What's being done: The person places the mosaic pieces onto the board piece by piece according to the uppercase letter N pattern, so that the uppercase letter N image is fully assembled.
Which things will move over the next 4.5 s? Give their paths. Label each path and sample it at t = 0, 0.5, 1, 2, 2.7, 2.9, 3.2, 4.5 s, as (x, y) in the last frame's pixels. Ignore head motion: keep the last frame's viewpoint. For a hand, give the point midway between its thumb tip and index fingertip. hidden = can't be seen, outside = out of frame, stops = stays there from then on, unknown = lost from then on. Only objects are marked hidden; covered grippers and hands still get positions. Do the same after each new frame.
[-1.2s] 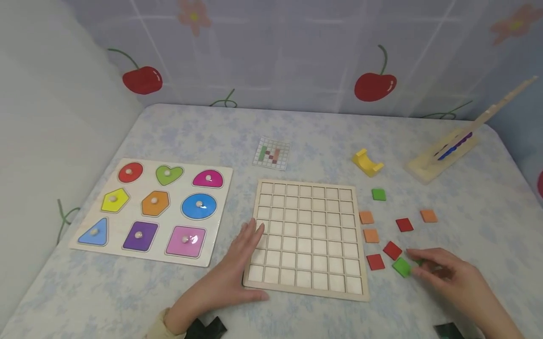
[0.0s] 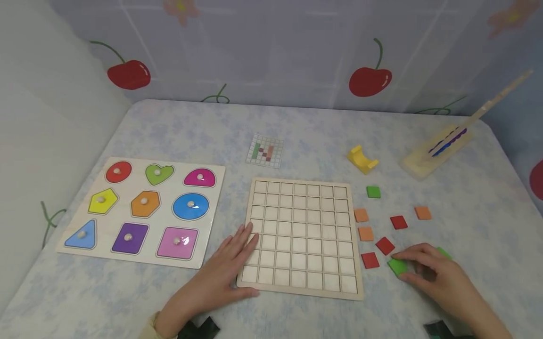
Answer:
green square tile: (397, 266) (397, 259) (295, 250) (269, 258) stops
green square tile: (373, 192) (373, 192) (373, 192) (373, 192) (373, 192) (373, 192) (373, 192) (285, 227)
right hand: (398, 267) (397, 263) (298, 253) (269, 262) (297, 236) (339, 212) (378, 192) (288, 230)

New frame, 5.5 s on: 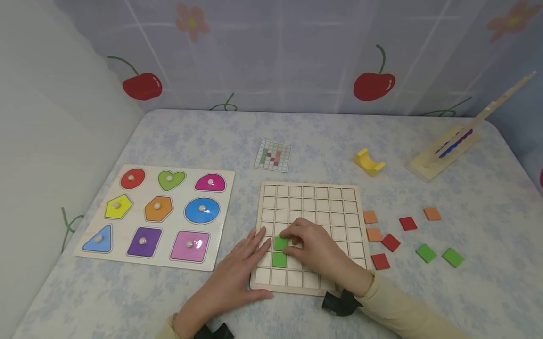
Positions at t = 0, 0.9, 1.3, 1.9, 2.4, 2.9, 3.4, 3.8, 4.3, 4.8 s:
green square tile: (426, 253) (426, 253) (426, 253) (424, 252) (419, 258) (336, 221) (284, 225) (280, 229) stops
right hand: (283, 245) (383, 225) (441, 244) (430, 255) (427, 254) (342, 218) (289, 219) (283, 224) (306, 219) (447, 231)

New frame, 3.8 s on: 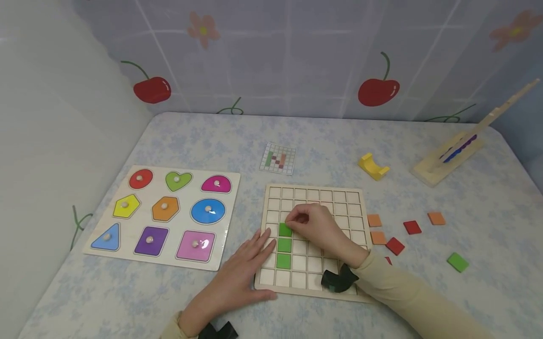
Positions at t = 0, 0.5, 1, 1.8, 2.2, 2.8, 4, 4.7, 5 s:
green square tile: (457, 262) (457, 262) (457, 262) (458, 262) (454, 262) (372, 206) (286, 216) stops
right hand: (288, 225) (311, 220) (452, 235) (458, 262) (459, 253) (377, 201) (289, 211) (338, 203) (387, 214)

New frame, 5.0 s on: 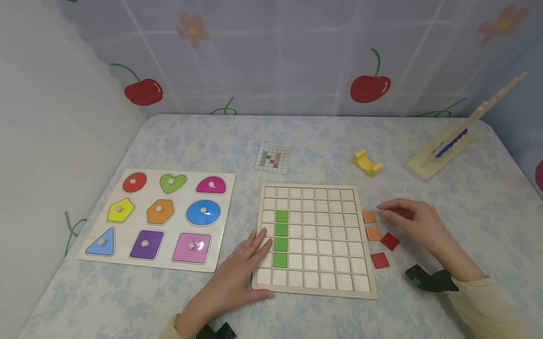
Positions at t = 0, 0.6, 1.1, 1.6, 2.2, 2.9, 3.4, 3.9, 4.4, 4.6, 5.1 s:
orange square tile: (373, 234) (373, 233) (357, 219) (325, 214) (323, 218) stops
orange square tile: (369, 217) (369, 217) hidden hidden hidden (369, 219) (369, 220) (348, 216) (324, 228) stops
right hand: (381, 210) (375, 234) (362, 216) (330, 211) (333, 210) (373, 217) (374, 218) (354, 211) (331, 225) (330, 229) (342, 219)

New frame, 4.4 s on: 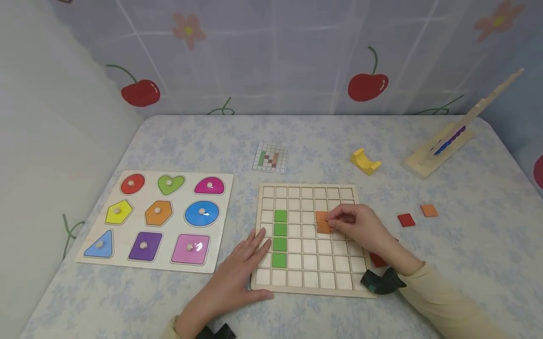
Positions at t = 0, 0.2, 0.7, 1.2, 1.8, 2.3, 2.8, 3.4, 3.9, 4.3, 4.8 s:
orange square tile: (428, 210) (428, 210) (428, 210) (428, 210) (430, 210) (404, 205) (338, 228) (326, 246) stops
right hand: (330, 224) (329, 228) (341, 218) (424, 203) (430, 209) (411, 202) (344, 224) (331, 244) (339, 236) (381, 230) (390, 242)

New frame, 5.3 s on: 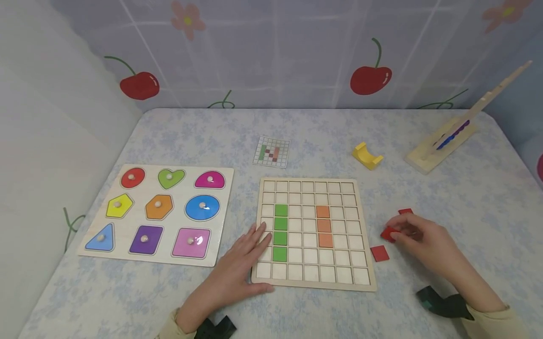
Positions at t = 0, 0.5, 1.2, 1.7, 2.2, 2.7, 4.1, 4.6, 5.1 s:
red square tile: (388, 234) (337, 240) (327, 256) stops
red square tile: (379, 253) (379, 253) (379, 253) (379, 253) (379, 253) (377, 254) (312, 235) (310, 240) (310, 240)
right hand: (391, 232) (344, 236) (331, 255) (366, 240) (388, 253) (382, 253) (318, 234) (317, 238) (356, 216)

